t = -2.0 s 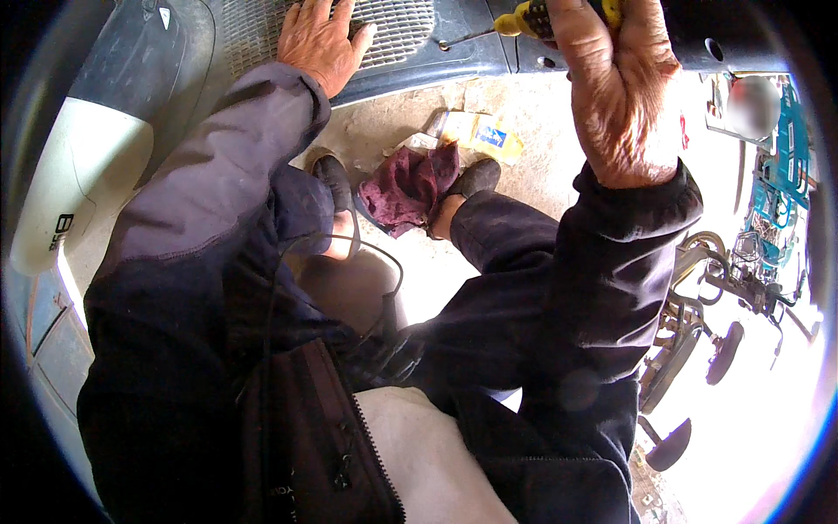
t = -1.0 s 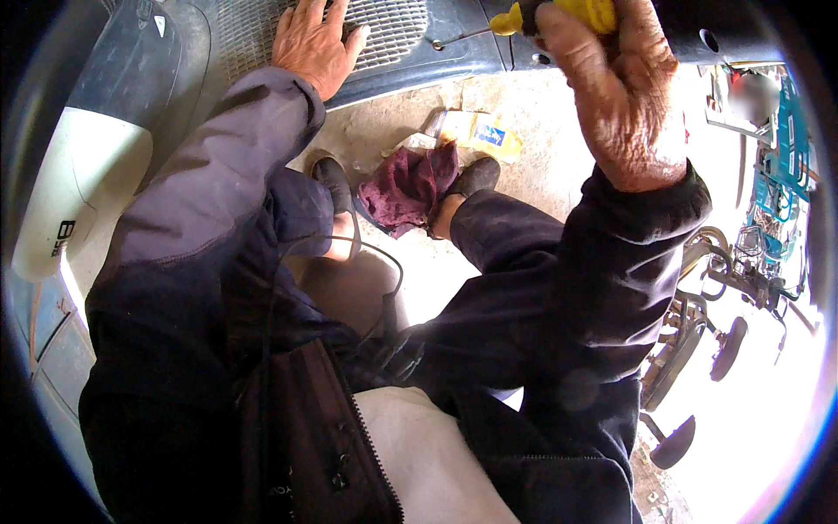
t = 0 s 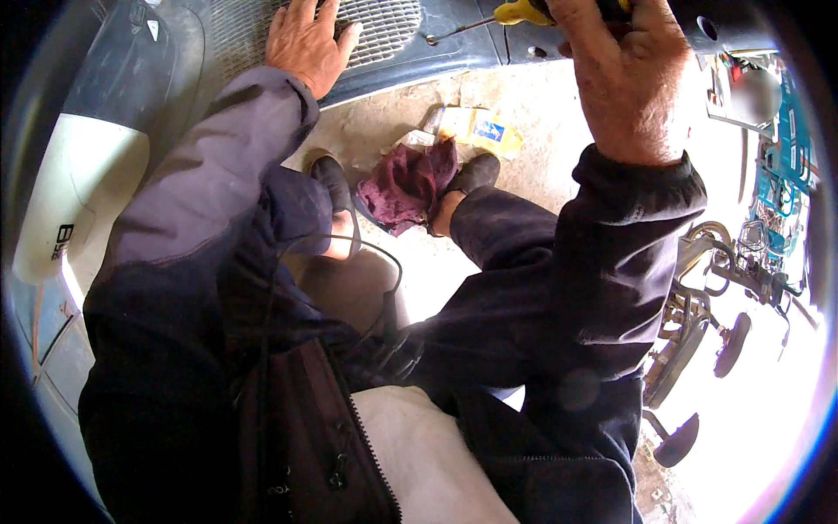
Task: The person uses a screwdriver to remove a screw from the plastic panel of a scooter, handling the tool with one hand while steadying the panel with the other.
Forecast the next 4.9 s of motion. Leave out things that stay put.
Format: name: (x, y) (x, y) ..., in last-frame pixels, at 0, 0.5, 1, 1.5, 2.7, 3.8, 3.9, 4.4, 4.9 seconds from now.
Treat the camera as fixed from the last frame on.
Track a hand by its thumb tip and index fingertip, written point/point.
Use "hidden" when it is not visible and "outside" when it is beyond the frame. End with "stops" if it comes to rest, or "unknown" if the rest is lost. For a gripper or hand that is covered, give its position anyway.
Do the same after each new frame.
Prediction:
yellow and black screwdriver: (521, 12) (501, 10) (501, 13) (505, 9) (504, 0) outside outside outside outside
right hand: (548, 13)/outside outside outside outside outside outside outside outside outside

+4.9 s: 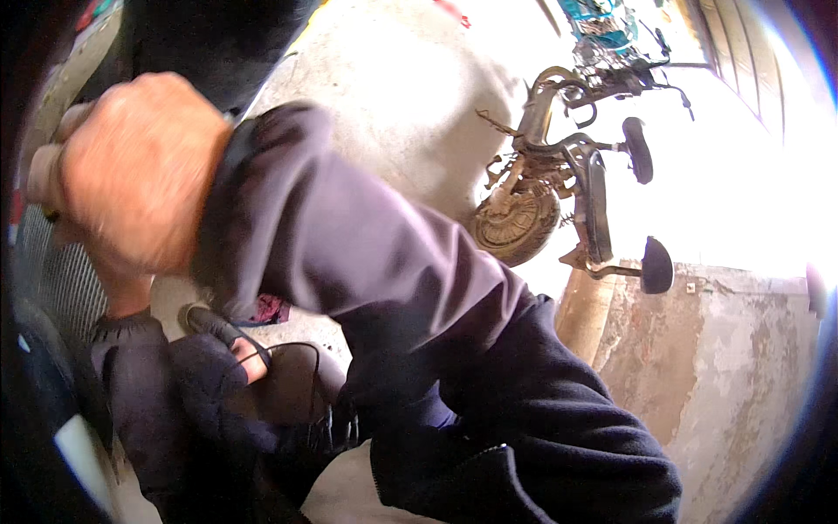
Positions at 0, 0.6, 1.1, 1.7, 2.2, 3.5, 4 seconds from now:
yellow and black screwdriver: (50, 210) hidden hidden hidden hidden (68, 201) (82, 222)
right hand: (72, 197)/(87, 176) (92, 226)/(86, 189) (90, 231)/(70, 189) (86, 225)/(65, 181) (90, 231)/(72, 189) (84, 219)/(72, 170) (100, 229)/(82, 190)

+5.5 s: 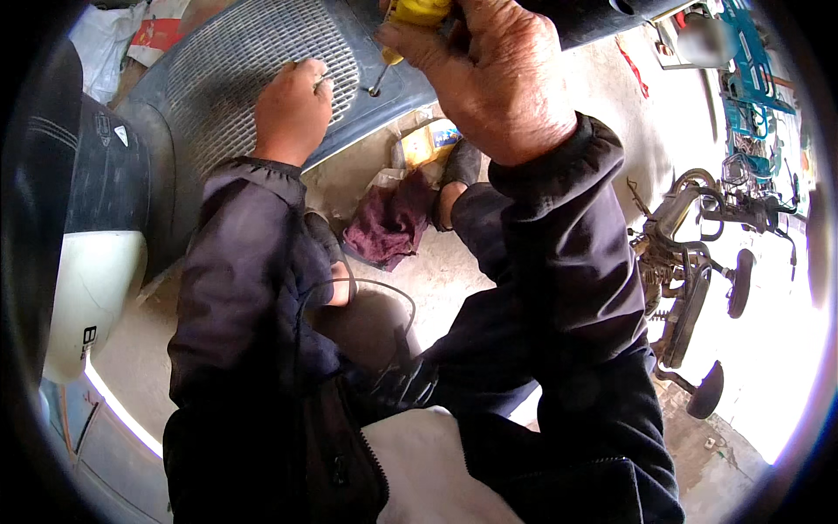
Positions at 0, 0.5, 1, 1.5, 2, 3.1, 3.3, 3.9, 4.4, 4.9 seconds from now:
yellow and black screwdriver: (409, 18) (369, 30) (367, 41) (386, 38) (387, 34) outside (518, 19) (545, 65) (533, 67) (502, 26)
left hand: (321, 78)/(317, 67) (326, 85)/(319, 78) (332, 89)/(320, 82) (335, 90)/(324, 83) (335, 91)/(323, 84) (337, 139)/(327, 88) (339, 140)/(327, 87) (354, 116)/(324, 60) (330, 74)/(309, 33) (332, 72)/(310, 31)
right hand: (382, 30)/outside (376, 48)/outside (356, 65)/(342, 9) (390, 13)/outside (390, 11)/outside outside outside (571, 24)/(574, 21) (554, 31)/(559, 17) outside

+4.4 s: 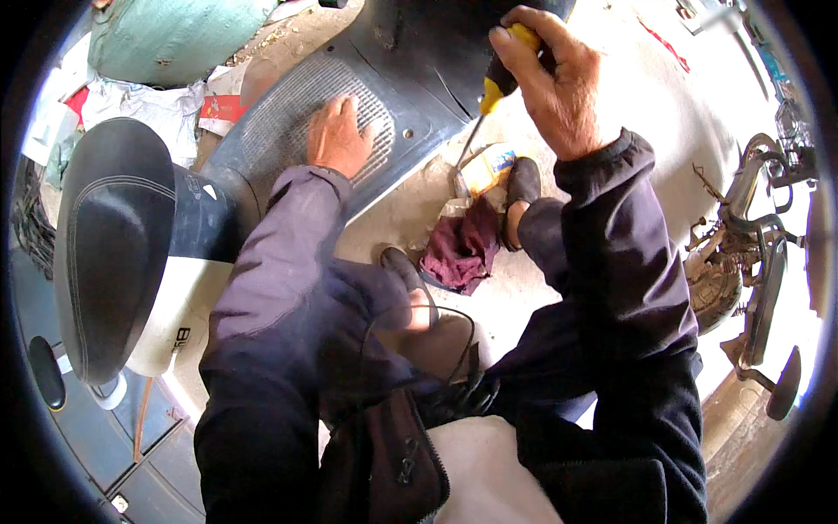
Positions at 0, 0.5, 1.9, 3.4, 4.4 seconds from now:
yellow and black screwdriver: (498, 79) (445, 59) (409, 81) (415, 88) (451, 74)
right hand: (497, 41)/(505, 25) (461, 20)/(464, 3) (421, 55)/(411, 25) (439, 65)/(417, 37) (479, 39)/(472, 18)

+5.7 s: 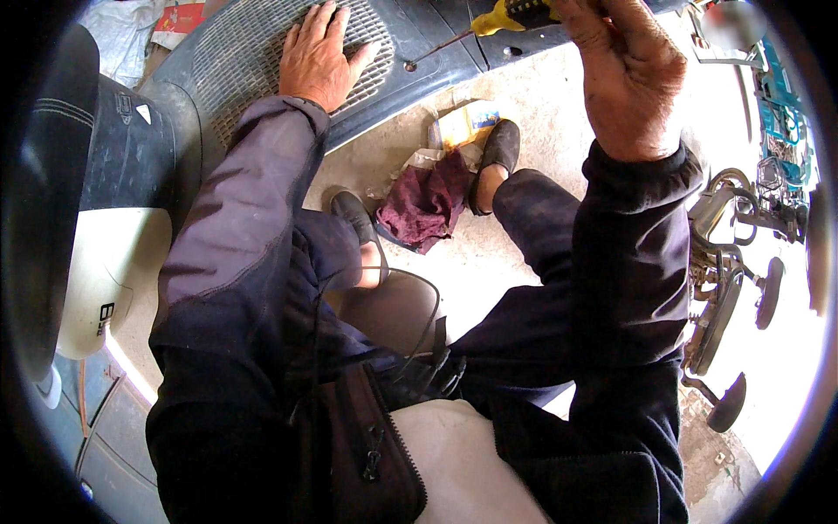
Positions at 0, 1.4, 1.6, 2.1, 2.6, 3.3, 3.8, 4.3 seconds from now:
yellow and black screwdriver: (508, 16) (503, 28) (502, 32) (508, 40) (480, 33) (403, 64) (405, 70) (411, 53)
right hand: (563, 2)/outside (556, 25)/outside (551, 34)/outside (553, 48)/outside (539, 4)/outside outside outside outside

